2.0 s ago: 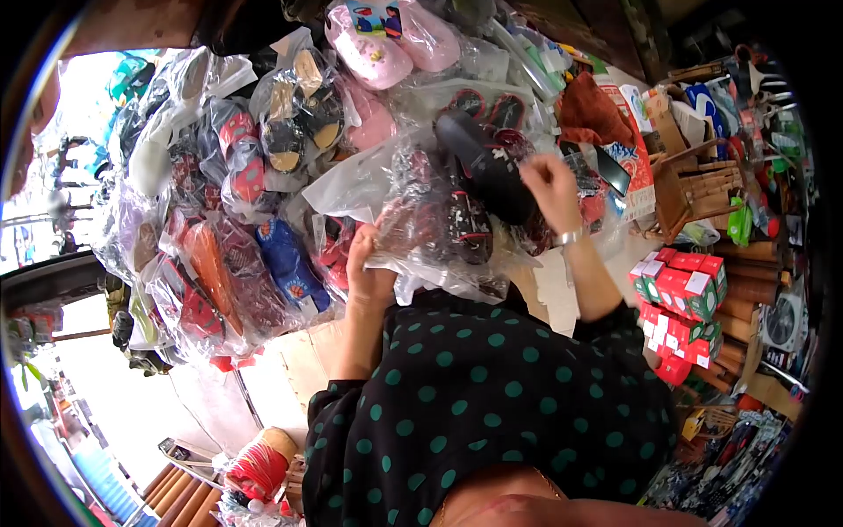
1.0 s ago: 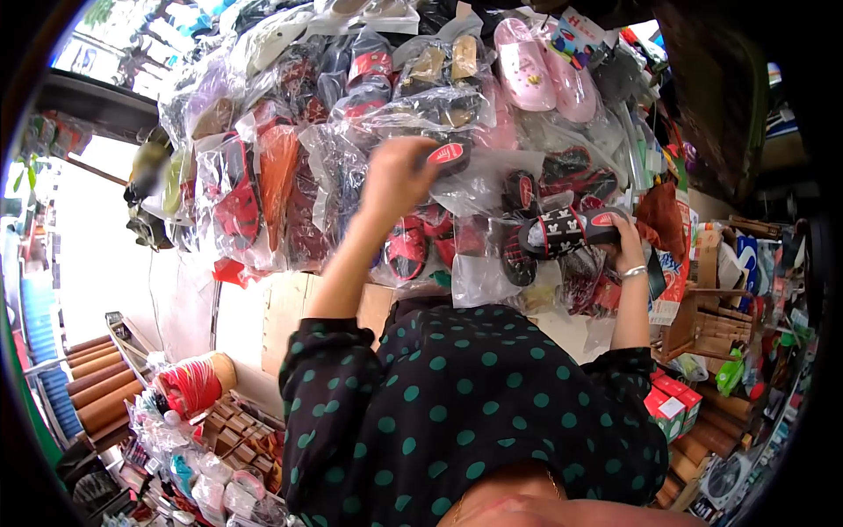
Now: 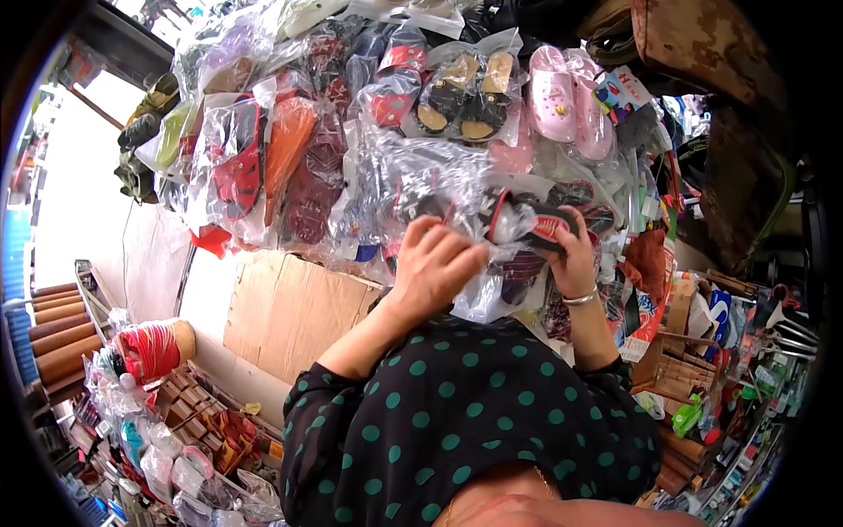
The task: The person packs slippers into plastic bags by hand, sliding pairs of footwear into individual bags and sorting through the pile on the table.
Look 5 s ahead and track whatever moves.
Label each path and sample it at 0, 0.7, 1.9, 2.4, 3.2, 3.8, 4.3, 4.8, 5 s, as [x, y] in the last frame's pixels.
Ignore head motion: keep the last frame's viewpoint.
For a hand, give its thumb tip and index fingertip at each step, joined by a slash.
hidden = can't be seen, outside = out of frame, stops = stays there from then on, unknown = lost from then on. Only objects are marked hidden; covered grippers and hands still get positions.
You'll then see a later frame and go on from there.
black slipper with white patterned strap: [527, 221] [460, 205] [458, 161] [462, 212] [435, 205] [444, 205] [492, 231] [613, 270] [637, 296]
clear plastic bag with patterned black slipper: [415, 191] [407, 199] [393, 164] [430, 213] [423, 228] [423, 225] [433, 226] [593, 251] [619, 285]
left hand: [475, 260]/[483, 255] [501, 263]/[511, 260] [375, 195]/[398, 184] [408, 240]/[424, 231] [424, 297]/[418, 286] [404, 297]/[407, 282] [441, 286]/[444, 278] [460, 314]/[481, 289] [433, 266]/[442, 242]
right hand: [561, 228]/[558, 208] [492, 221]/[485, 198] [511, 211]/[503, 194] [466, 229]/[472, 203] [517, 236]/[510, 213] [501, 231]/[494, 226] [507, 247]/[504, 225] [652, 260]/[652, 232] [662, 264]/[654, 236]

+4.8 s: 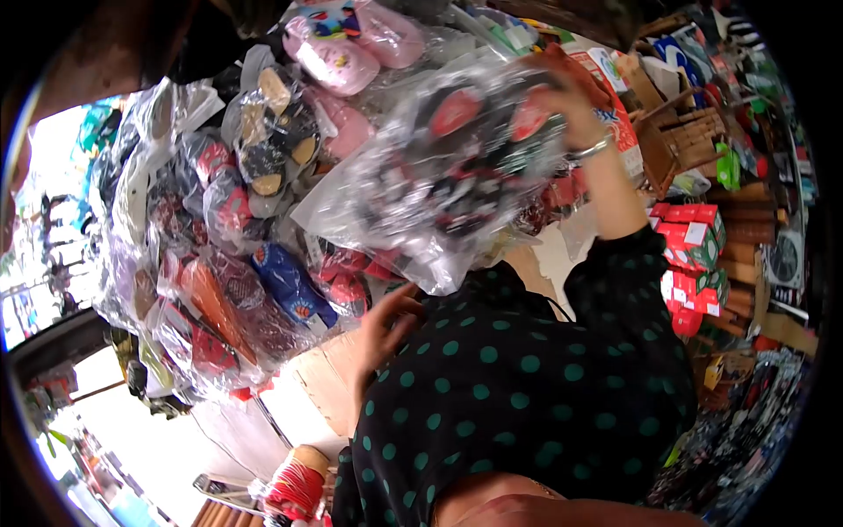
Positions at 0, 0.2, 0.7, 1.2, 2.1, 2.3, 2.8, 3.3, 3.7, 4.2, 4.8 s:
black slipper with white patterned strap: [507, 152] [559, 149] [497, 154] [479, 137] stops
clear plastic bag with patterned black slipper: [468, 158] [528, 158] [481, 159] stops
frosted plastic bag with dark slipper: [375, 217] [375, 217] [375, 217] [388, 199] [386, 182] [381, 178] [408, 177] stops
bagged red slippers: [349, 274] [349, 274] [349, 274] [349, 274] [341, 285] [333, 285] [277, 303] stops
bagged blue slippers: [292, 286] [292, 286] [292, 286] [292, 286] [292, 286] [292, 286] [292, 286] [300, 288] [308, 268] [294, 288] [288, 276]
bagged maroon slippers: [253, 306] [253, 306] [253, 306] [253, 306] [253, 306] [253, 306] [253, 306] [236, 288] [235, 285] [272, 281] [275, 275]
bagged grey and red slippers: [221, 188] [221, 188] [221, 188] [221, 188] [221, 188] [221, 188] [221, 188] [221, 188] [221, 188] [221, 188] [256, 138]
left hand: [410, 319]/[407, 284] [360, 299]/[349, 275] [371, 262]/[348, 239] [441, 215]/[422, 193] [412, 279]/[410, 275] [405, 274]/[401, 269] [308, 303]/[278, 291] [252, 338]/[232, 317] [242, 340]/[222, 324] [305, 329]/[297, 314] [264, 317]/[234, 304]
right hand: [532, 107]/[507, 78] [549, 97]/[515, 78] [436, 117]/[427, 95] [390, 196]/[371, 177] [423, 194]/[418, 181] [417, 187]/[415, 174] [304, 291]/[288, 274] [309, 258]/[303, 250] [321, 258]/[316, 247] [247, 244]/[237, 212] [287, 135]/[281, 140]

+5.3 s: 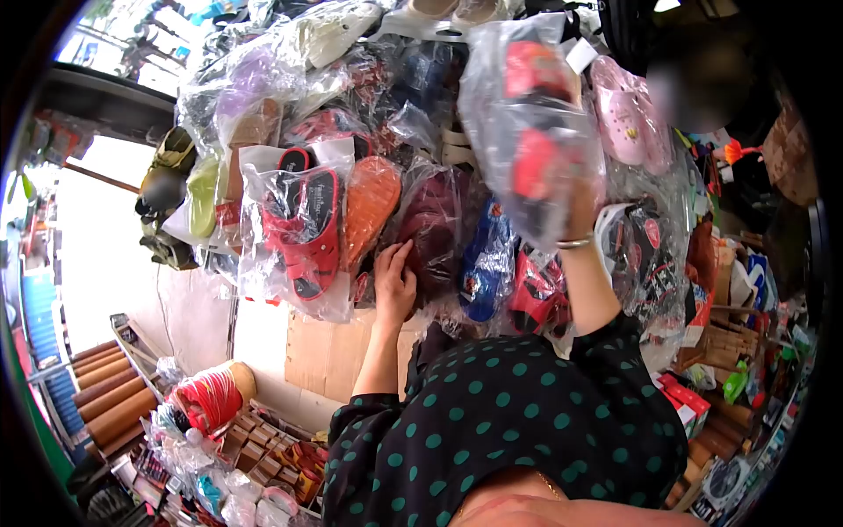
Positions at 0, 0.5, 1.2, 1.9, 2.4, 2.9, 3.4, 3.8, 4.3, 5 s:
frosted plastic bag with dark slipper: [616, 244] [616, 244] [616, 244] [616, 244] [616, 244] [616, 244] [616, 244] [616, 244] [616, 244] [612, 284]
bagged maroon slippers: [429, 235] [427, 235] [448, 281] [448, 281] [448, 281] [448, 281] [448, 281] [448, 281] hidden hidden
bagged grey and red slippers: [536, 125] [465, 115] stops
bagged orange slippers: [369, 208] [369, 208] [342, 227] [344, 253] [406, 253] [348, 225] [321, 224] hidden hidden hidden
bagged red and black slippers: [300, 227] [300, 227] [269, 233] [237, 280] [235, 287] [267, 252] [259, 255] [402, 237] [420, 269] [420, 269]
black slipper with red stripes: hidden hidden hidden hidden [358, 253] [367, 263] [374, 234] [612, 299] [569, 321] [648, 350]
left hand: [404, 270]/[409, 244] [402, 271]/[402, 245] [243, 253]/[240, 261] [200, 311]/[204, 314] [205, 313]/[211, 319] [246, 271]/[246, 280] [236, 289]/[232, 299] [423, 281]/[414, 273] [550, 323]/[542, 275] [627, 237]/[633, 206]
right hand: [546, 172]/[549, 150] [466, 145]/[485, 130] [364, 175]/[381, 167] [353, 188]/[364, 171] [447, 176]/[439, 172] [385, 195]/[388, 179] [435, 214]/[433, 167] [652, 273]/[650, 223] [594, 288]/[590, 256] [629, 393]/[639, 360]

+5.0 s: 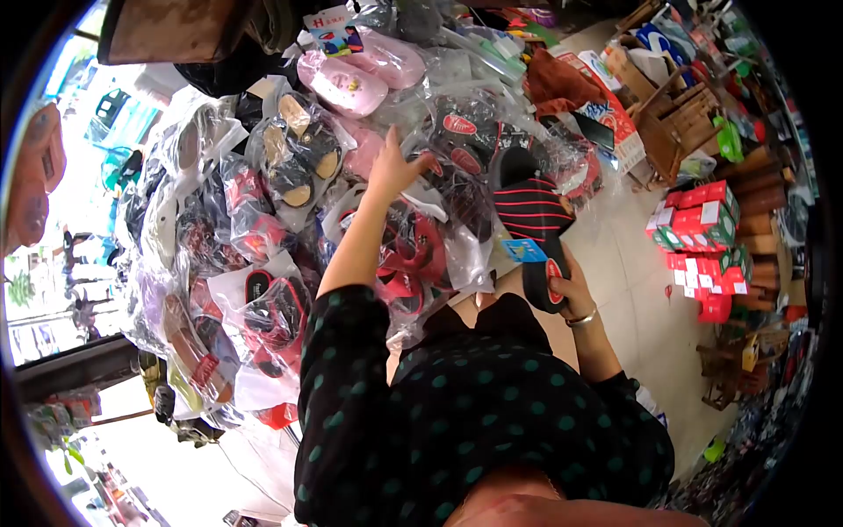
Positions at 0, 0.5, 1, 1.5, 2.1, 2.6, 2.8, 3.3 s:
frosted plastic bag with dark slipper: [450, 204] [316, 183] [288, 261] [302, 238] [288, 243] [311, 224] [306, 221] [322, 218]
black slipper with red stripes: [533, 224] [524, 177] [410, 218] [426, 235] [310, 259] [311, 223] [293, 214] [307, 211]
left hand: [419, 159]/[399, 132] [258, 217]/[260, 202] [362, 313]/[349, 302] [319, 263]/[317, 265] [340, 284]/[330, 283] [357, 263]/[350, 253] [374, 269]/[368, 257] [361, 281]/[368, 285]
right hand: [547, 282]/[543, 239] [553, 229]/[540, 192] [478, 227]/[450, 191] [483, 255]/[458, 218] [346, 254]/[338, 244] [346, 214]/[341, 195] [335, 204]/[332, 187] [384, 153]/[391, 139]

